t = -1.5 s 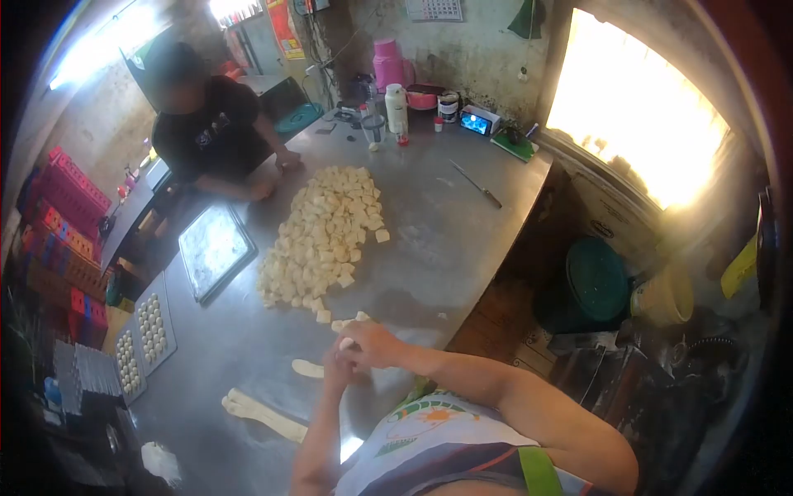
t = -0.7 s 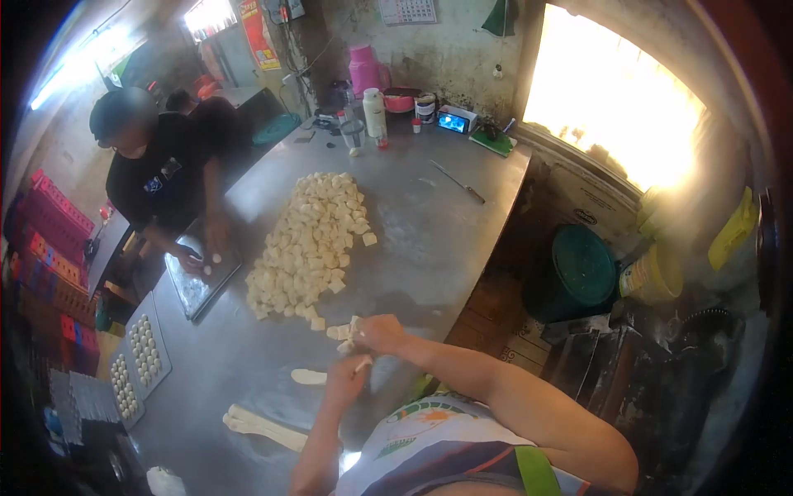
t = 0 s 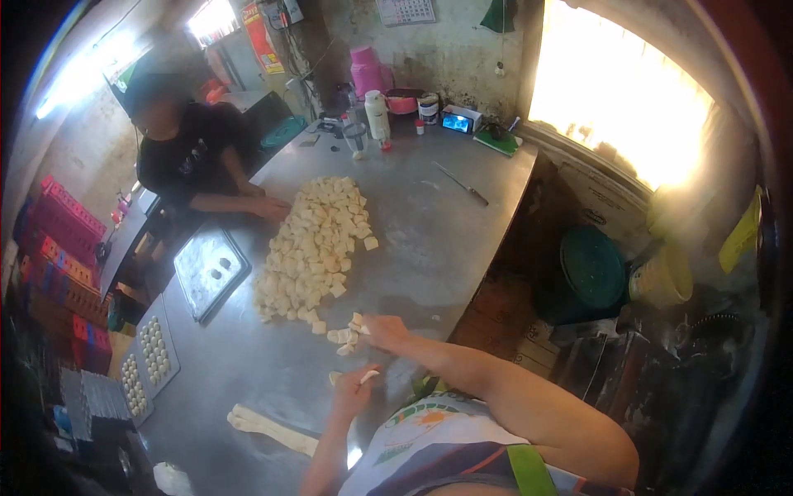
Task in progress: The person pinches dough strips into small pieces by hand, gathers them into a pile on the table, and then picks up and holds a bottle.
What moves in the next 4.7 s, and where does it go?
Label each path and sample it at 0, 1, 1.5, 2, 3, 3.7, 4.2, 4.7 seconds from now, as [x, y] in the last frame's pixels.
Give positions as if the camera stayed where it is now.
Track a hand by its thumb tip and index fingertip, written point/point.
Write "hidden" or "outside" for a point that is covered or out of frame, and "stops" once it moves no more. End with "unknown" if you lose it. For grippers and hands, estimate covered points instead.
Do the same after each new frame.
dough strip: [362, 377] [346, 373] [351, 368] [354, 365] [339, 353] [357, 365] [335, 353] [317, 357]
left hand: [370, 380]/[375, 367] [340, 361]/[335, 343] [349, 361]/[335, 339] [359, 369]/[357, 356] [348, 356]/[348, 345] [360, 370]/[360, 360] [344, 361]/[346, 350] [324, 367]/[321, 343]
right hand: [361, 345]/[365, 335] [338, 379]/[334, 364] [347, 355]/[348, 340] [368, 339]/[369, 323] [331, 360]/[330, 348] [346, 343]/[353, 332] [324, 360]/[327, 349] [320, 368]/[321, 356]

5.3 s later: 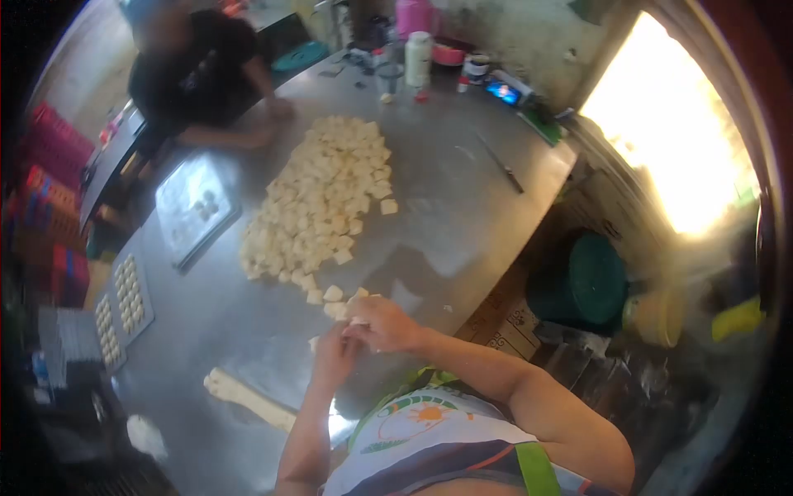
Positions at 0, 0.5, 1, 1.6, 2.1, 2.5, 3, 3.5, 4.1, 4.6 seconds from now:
dough strip: [265, 399] [265, 399] [265, 399] [265, 406] [335, 386] [362, 367] [349, 381] [315, 407] [339, 395] [342, 392]
handful of dough pieces: [348, 304] [350, 308] [295, 255] hidden hidden hidden hidden hidden hidden hidden
left hand: [353, 335]/[357, 325] [351, 335]/[349, 329] [293, 283]/[278, 256] [222, 373]/[219, 367] [311, 376]/[302, 366] [354, 394]/[347, 375] [328, 393]/[324, 382] [355, 375]/[338, 344] [340, 358]/[338, 345] [330, 359]/[335, 343]
right hand: [348, 331]/[348, 319] [381, 326]/[373, 299] [299, 276]/[292, 226] [318, 376]/[309, 357] [371, 341]/[373, 315] [392, 319]/[397, 312] [382, 336]/[393, 324] [309, 395]/[326, 392] [328, 379]/[334, 362] [332, 376]/[330, 354]

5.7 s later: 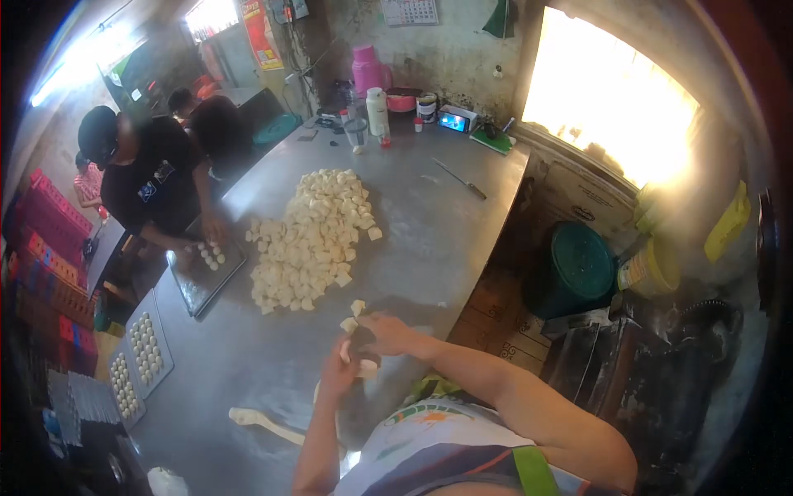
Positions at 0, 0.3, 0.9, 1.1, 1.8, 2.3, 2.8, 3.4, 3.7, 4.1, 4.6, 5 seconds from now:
dough strip: [361, 370] [351, 366] [347, 365] [350, 366] [348, 363] [352, 365] [337, 354] [342, 360] [340, 358] [343, 355] [336, 353] [343, 361]
left hand: [357, 356]/[355, 339] [350, 350]/[348, 331] [345, 348]/[339, 327] [358, 362]/[358, 347] [360, 362]/[358, 347] [352, 365]/[355, 353] [346, 363]/[344, 347] [347, 358]/[348, 357] [348, 363]/[345, 346] [349, 355]/[349, 345] [343, 356]/[337, 334] [345, 361]/[338, 342]
right hand: [362, 343]/[365, 328] [341, 353]/[342, 340] [335, 353]/[335, 341] [357, 330]/[363, 320] [363, 334]/[367, 319] [347, 344]/[350, 330] [333, 358]/[336, 342] [337, 350]/[344, 338] [353, 344]/[355, 331] [340, 345]/[343, 336] [333, 362]/[330, 350] [346, 356]/[346, 342]

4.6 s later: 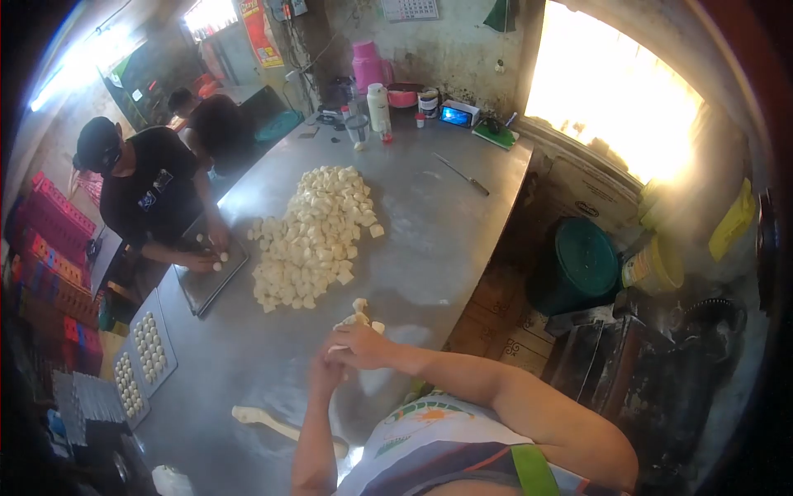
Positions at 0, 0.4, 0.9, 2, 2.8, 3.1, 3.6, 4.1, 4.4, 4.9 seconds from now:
dough strip: [337, 352] [344, 360] [352, 362] [361, 366] hidden hidden hidden hidden hidden hidden
dough strip: [287, 430] [287, 430] [287, 430] [287, 430] [287, 430] [287, 430] [287, 430] [296, 410] [372, 358] [364, 384]
handful of dough pieces: [358, 320] [358, 320] [358, 320] [358, 320] [337, 302] [330, 290] hidden hidden hidden hidden
left hand: [344, 355]/[338, 333] [346, 359]/[339, 340] [361, 365]/[356, 351] [362, 365]/[360, 355] [345, 363]/[340, 356] [352, 343]/[336, 319] [234, 374]/[216, 373] [293, 357]/[278, 349] [370, 343]/[378, 338] [337, 429]/[324, 421]
right hand: [333, 361]/[331, 349] [347, 355]/[347, 340] [364, 339]/[367, 329] [354, 341]/[358, 326] [364, 349]/[360, 317] [358, 338]/[351, 301] [330, 292]/[324, 256] [394, 328]/[390, 319] [365, 347]/[357, 330] [373, 330]/[384, 317]

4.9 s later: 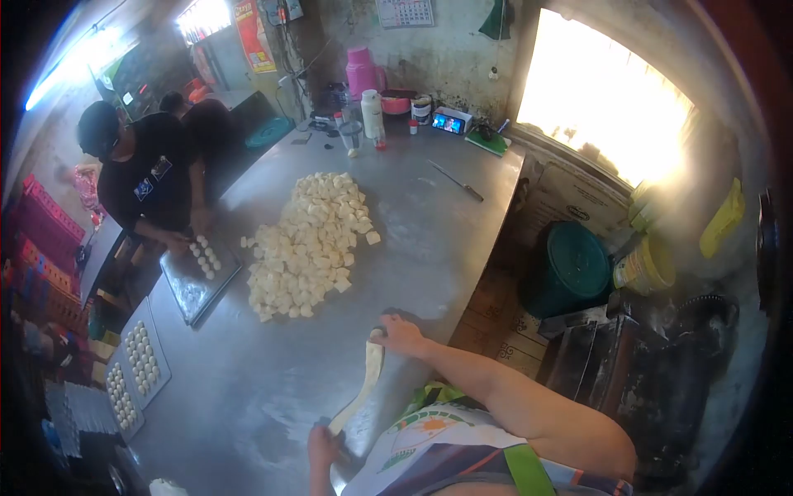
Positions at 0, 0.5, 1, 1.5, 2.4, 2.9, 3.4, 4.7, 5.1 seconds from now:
dough strip: [365, 392] [348, 382] [370, 391] [358, 390] [351, 381] [353, 387] [353, 391] [345, 385] [338, 383]
left hand: [339, 438]/[326, 430] [348, 390]/[327, 358] [356, 352]/[341, 332] [351, 350]/[350, 343] [369, 374]/[366, 362] [366, 366]/[366, 363] [349, 355]/[346, 346] [353, 377]/[349, 368] [332, 366]/[326, 348]
right hand: [374, 338]/[384, 324] [352, 365]/[354, 351] [323, 343]/[327, 336] [339, 357]/[340, 338] [372, 342]/[377, 328] [356, 352]/[357, 337] [342, 365]/[340, 350] [345, 357]/[348, 345] [336, 382]/[334, 366]

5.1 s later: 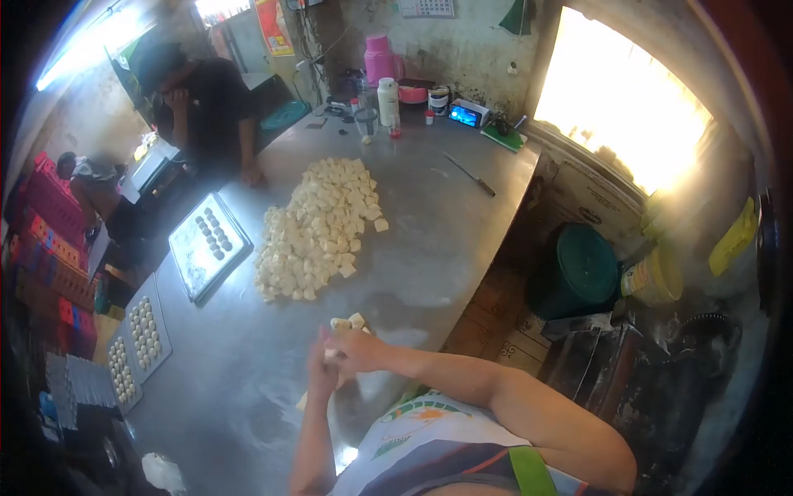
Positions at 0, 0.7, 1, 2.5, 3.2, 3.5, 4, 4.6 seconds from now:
dough strip: [333, 368] [332, 372] [333, 366] [338, 365] [341, 365] [346, 355] [356, 362] [316, 359]
left hand: [329, 351]/[324, 332] [333, 361]/[334, 352] [344, 371]/[348, 359] [333, 357]/[334, 337] [338, 354]/[334, 330] [350, 361]/[355, 345] [357, 362]/[357, 354] [273, 334]/[277, 338]
right hand: [332, 367]/[331, 351] [327, 367]/[324, 357] [347, 341]/[345, 325] [327, 364]/[327, 348] [330, 359]/[330, 341] [352, 333]/[357, 319] [348, 334]/[356, 324] [344, 370]/[329, 356]

